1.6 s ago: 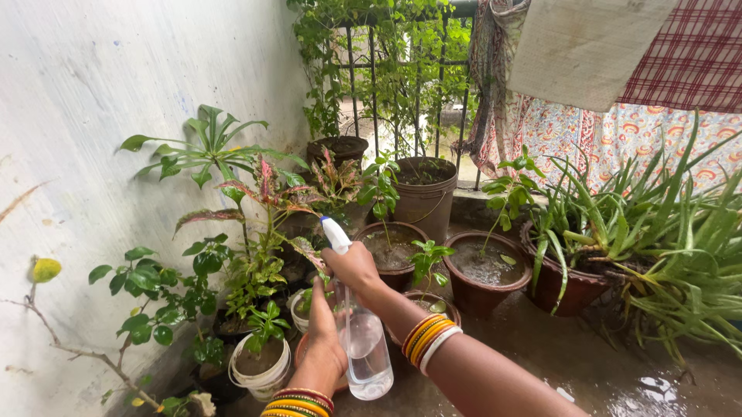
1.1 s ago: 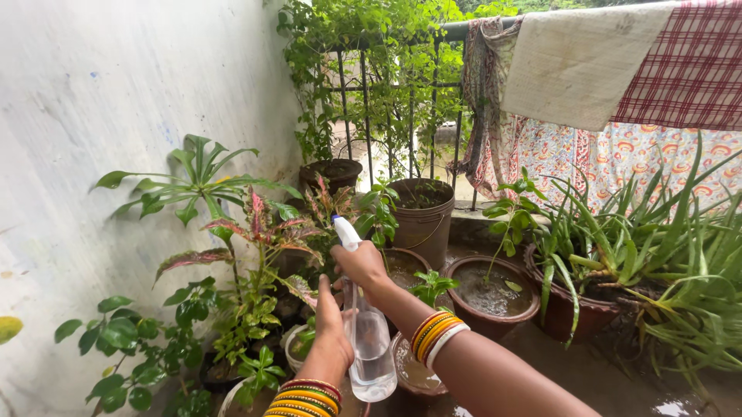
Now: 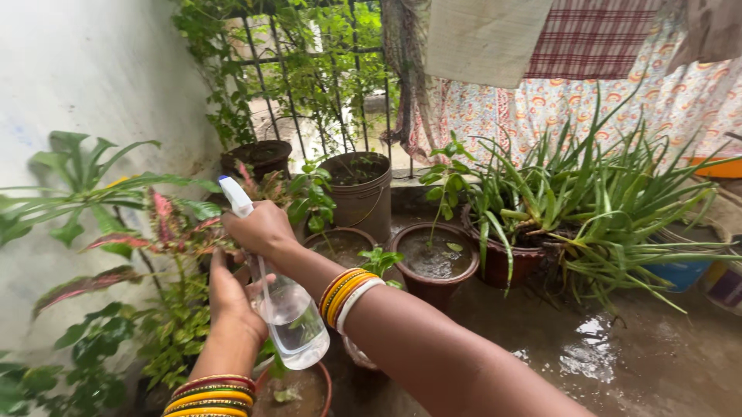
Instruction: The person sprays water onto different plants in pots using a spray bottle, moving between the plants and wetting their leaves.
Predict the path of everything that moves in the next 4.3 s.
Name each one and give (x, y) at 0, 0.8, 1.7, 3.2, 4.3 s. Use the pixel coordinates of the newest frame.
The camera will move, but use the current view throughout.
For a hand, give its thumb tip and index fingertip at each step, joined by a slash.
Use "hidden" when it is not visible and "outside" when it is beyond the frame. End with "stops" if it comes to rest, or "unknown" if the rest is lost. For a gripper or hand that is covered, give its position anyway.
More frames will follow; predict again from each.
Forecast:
clear spray bottle with white and blue nozzle: (278, 290) (244, 330) (313, 334) (341, 320) (351, 381)
left hand: (216, 250)/(244, 255) (184, 298)/(216, 294) (260, 305)/(288, 301) (299, 288)/(323, 283) (306, 343)/(330, 340)
right hand: (227, 218)/(235, 226) (175, 263)/(179, 275) (247, 284)/(251, 292) (305, 266)/(307, 276) (309, 330)/(314, 333)

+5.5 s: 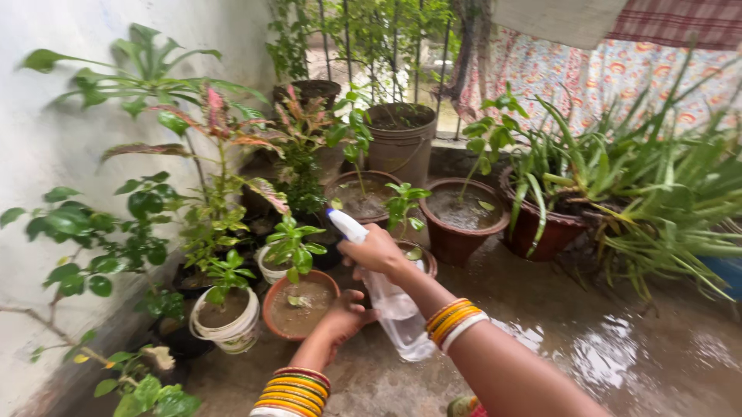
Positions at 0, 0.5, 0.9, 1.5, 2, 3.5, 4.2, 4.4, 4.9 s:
clear spray bottle with white and blue nozzle: (387, 293) (378, 290) (381, 296) (378, 296) (374, 297) (363, 272) (358, 276) stops
left hand: (378, 314)/(361, 296) (347, 282)/(350, 279) (341, 261)/(355, 276) (338, 257)/(354, 271) (332, 258)/(349, 270) (384, 275)/(368, 261) (378, 277)/(363, 264) stops
right hand: (343, 248)/(346, 251) (338, 233)/(342, 241) (332, 254)/(339, 252) (331, 257)/(341, 259) (325, 256)/(334, 256) (344, 218)/(344, 221) (331, 223)/(329, 229) (333, 225)/(332, 230) (320, 226)/(319, 226)

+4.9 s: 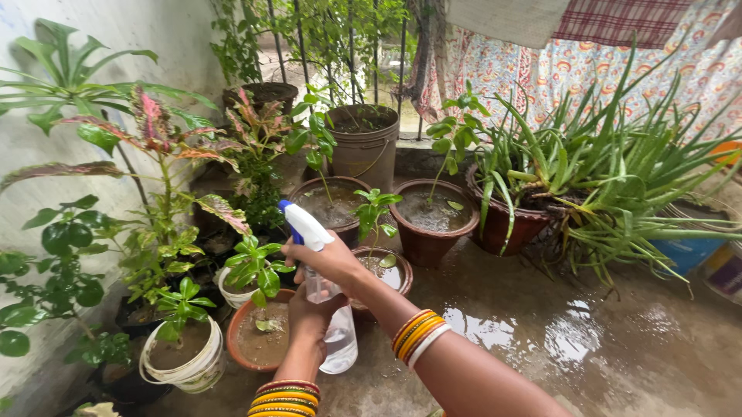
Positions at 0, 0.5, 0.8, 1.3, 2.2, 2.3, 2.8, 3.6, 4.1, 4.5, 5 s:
clear spray bottle with white and blue nozzle: (325, 295) (327, 297) (327, 298) (324, 298) (326, 299) (325, 300) (327, 302) (333, 300) (380, 301) (405, 305) (412, 298)
left hand: (349, 296)/(331, 277) (349, 300)/(332, 277) (348, 299)/(333, 277) (347, 301)/(334, 280) (347, 301)/(334, 281) (347, 302)/(333, 283) (347, 303)/(335, 282) (356, 299)/(345, 283) (341, 255)/(361, 263) (353, 244)/(376, 249) (359, 233)/(387, 238)
right hand: (284, 249)/(283, 249) (286, 253)/(284, 251) (290, 254)/(289, 260) (291, 252)/(286, 257) (294, 251)/(296, 256) (293, 252)/(290, 255) (296, 252)/(296, 257) (307, 245)/(310, 250) (355, 237)/(358, 247) (383, 238)/(385, 246) (384, 232)/(384, 241)

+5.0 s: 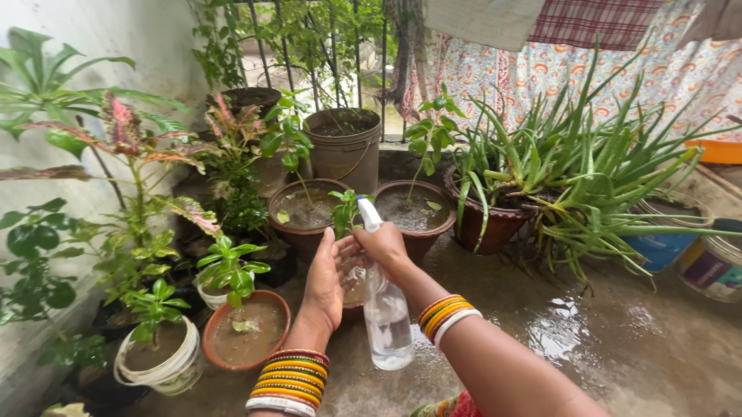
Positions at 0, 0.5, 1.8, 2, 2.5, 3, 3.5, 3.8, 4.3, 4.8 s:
left hand: (326, 231)/(357, 236) (328, 232)/(352, 236) (344, 237)/(358, 244) (345, 238)/(362, 247) (346, 233)/(363, 240) (339, 233)/(362, 241) stops

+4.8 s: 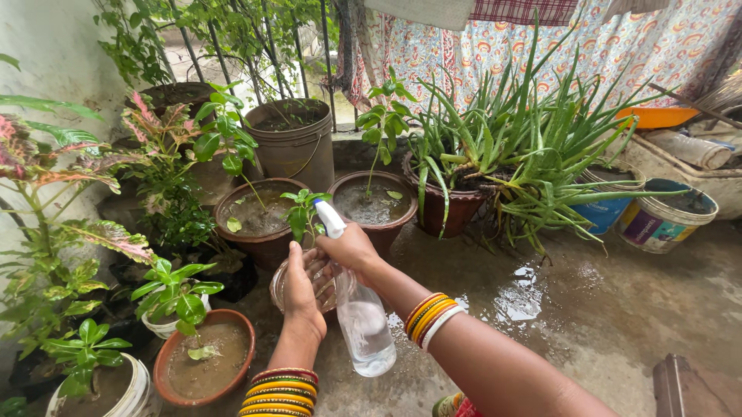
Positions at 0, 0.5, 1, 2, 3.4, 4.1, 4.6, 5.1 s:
clear spray bottle with white and blue nozzle: (356, 299) (357, 299) (351, 298) (353, 294) (381, 307) (392, 242) (405, 230) (407, 234)
left hand: (291, 245)/(319, 250) (290, 246)/(321, 250) (288, 244)/(318, 247) (321, 263)/(322, 256) (394, 291)/(368, 281) (406, 236)/(399, 224) (417, 232)/(413, 227) (421, 237)/(412, 234)
right hand: (317, 240)/(319, 238) (317, 243)/(319, 243) (312, 240)/(314, 242) (321, 234)/(322, 243) (329, 251)/(329, 252) (354, 178)/(362, 183) (387, 165)/(388, 174) (393, 177)/(393, 187)

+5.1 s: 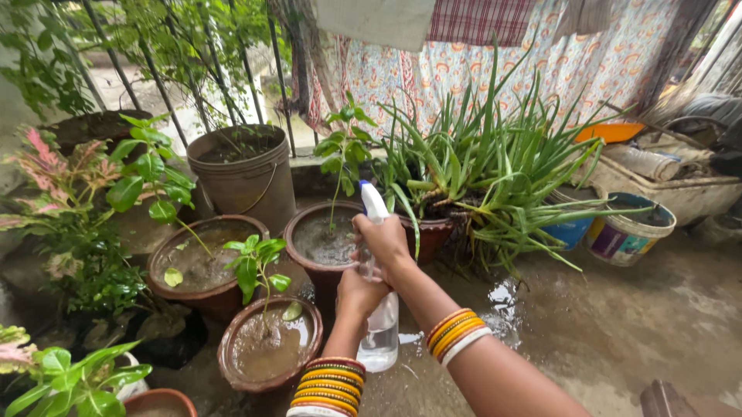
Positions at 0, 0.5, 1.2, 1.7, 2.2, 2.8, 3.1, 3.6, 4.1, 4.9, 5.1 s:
clear spray bottle with white and blue nozzle: (376, 284) (374, 288) (377, 288) (387, 297) (382, 293) (375, 270) (373, 267) (372, 273) (369, 276) (357, 285) (349, 296)
left hand: (392, 286)/(382, 281) (392, 289)/(377, 273) (389, 282)/(383, 260) (360, 251)/(370, 265) (354, 259)/(365, 262) (379, 281)/(363, 261) (383, 274)/(365, 257) (381, 275)/(362, 259) (383, 283)/(356, 257) (375, 288)/(358, 255) (367, 297)/(351, 267)
right hand: (355, 221)/(357, 230) (352, 222)/(352, 227) (360, 226)/(358, 231) (366, 233)/(365, 243) (359, 228)/(359, 236) (357, 210)/(357, 218) (355, 209)/(355, 217) (351, 213)/(353, 217) (346, 217)/(350, 222) (330, 228)/(332, 234) (313, 236)/(314, 241)

